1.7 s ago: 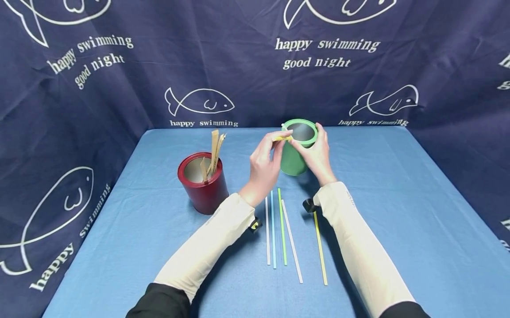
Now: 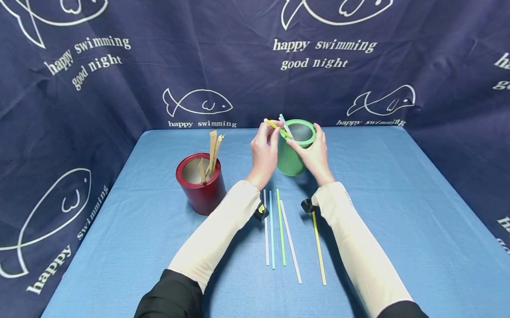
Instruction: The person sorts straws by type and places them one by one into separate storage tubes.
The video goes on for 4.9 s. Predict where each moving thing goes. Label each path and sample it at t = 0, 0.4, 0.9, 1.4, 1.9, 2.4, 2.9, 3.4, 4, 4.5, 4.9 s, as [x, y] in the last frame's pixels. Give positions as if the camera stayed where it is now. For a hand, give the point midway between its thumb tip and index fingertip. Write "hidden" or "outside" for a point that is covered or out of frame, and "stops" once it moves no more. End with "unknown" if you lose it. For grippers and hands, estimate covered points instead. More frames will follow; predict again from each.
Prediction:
left hand: [286, 125] [282, 125] [287, 126] [285, 126] [282, 132] [282, 142] [278, 158] [276, 172] [272, 181] [271, 190] [270, 198]

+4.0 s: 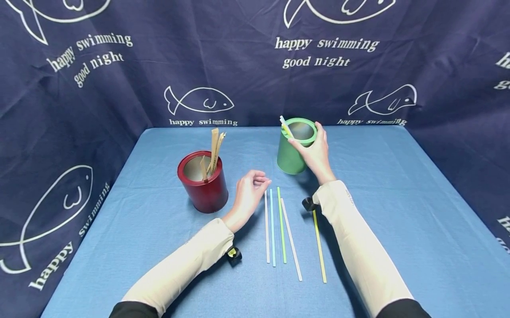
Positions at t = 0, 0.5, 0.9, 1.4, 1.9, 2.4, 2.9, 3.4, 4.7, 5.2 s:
pale pink plastic straw: [267, 225] [267, 225] [267, 225] [267, 225] [266, 225] [266, 224] [266, 222] [265, 222] [268, 192] [273, 165]
left hand: [273, 179] [272, 188] [271, 197] [271, 208] [272, 209] [270, 209] [270, 208] [271, 205] [275, 176] [280, 153]

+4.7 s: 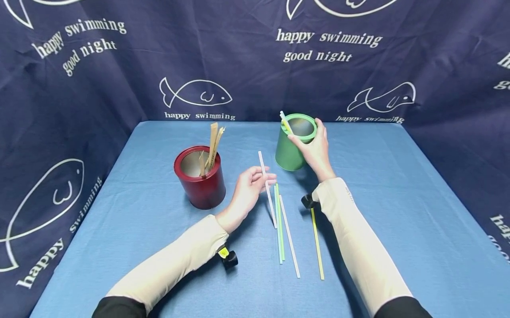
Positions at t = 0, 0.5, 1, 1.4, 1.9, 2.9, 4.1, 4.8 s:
pale pink plastic straw: [268, 189] [274, 161] [278, 150] [278, 140] [278, 130] [280, 123] [284, 123] [292, 130]
left hand: [275, 172] [281, 150] [286, 142] [285, 134] [285, 126] [288, 117] [291, 120] [294, 121]

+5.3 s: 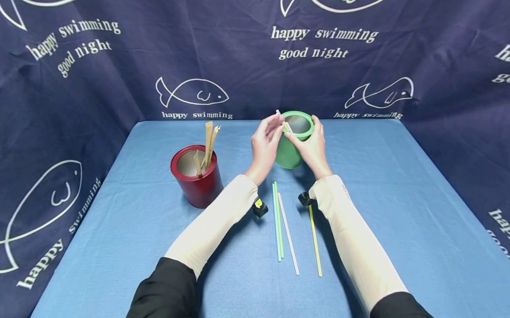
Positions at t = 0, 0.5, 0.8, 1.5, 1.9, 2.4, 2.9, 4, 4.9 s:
left hand: [287, 120] [290, 134] [285, 144] [276, 162] [276, 171] [279, 179] [281, 190] [283, 200] [282, 201]

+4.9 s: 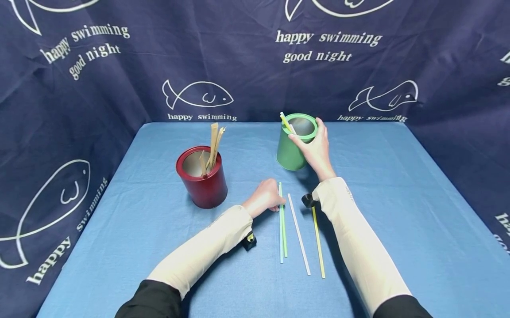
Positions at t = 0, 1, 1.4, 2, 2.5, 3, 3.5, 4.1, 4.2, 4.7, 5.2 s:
light blue plastic straw: [280, 223] [279, 212] [296, 207] [302, 202] [282, 195] [268, 182] [276, 139] [287, 115] [288, 115] [283, 120] [282, 122]
pale pink plastic straw: [299, 234] [299, 234] [299, 234] [299, 234] [294, 232] [274, 232] [264, 232] stops
yellow plastic straw: [318, 238] [318, 238] [318, 238] [318, 238] [295, 234] [278, 234] stops
left hand: [285, 203] [283, 189] [297, 186] [303, 190] [284, 183] [272, 169] [276, 132] [286, 109] [287, 108] [286, 111] [285, 116]

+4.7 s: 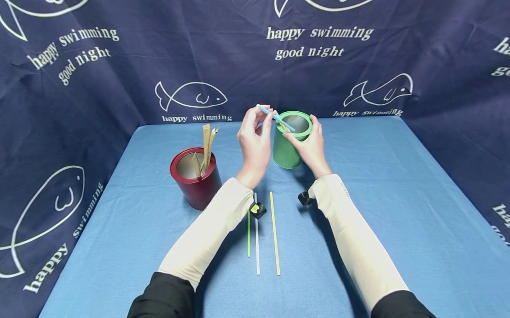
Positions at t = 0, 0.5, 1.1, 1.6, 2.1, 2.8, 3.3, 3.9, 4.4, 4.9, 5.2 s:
light blue plastic straw: [276, 118] [276, 121] [283, 125] [288, 126] stops
left hand: [277, 109] [277, 114] [281, 120] [277, 125] [270, 138] [264, 161] [261, 177] [257, 187] [254, 194] [255, 202] [254, 201]

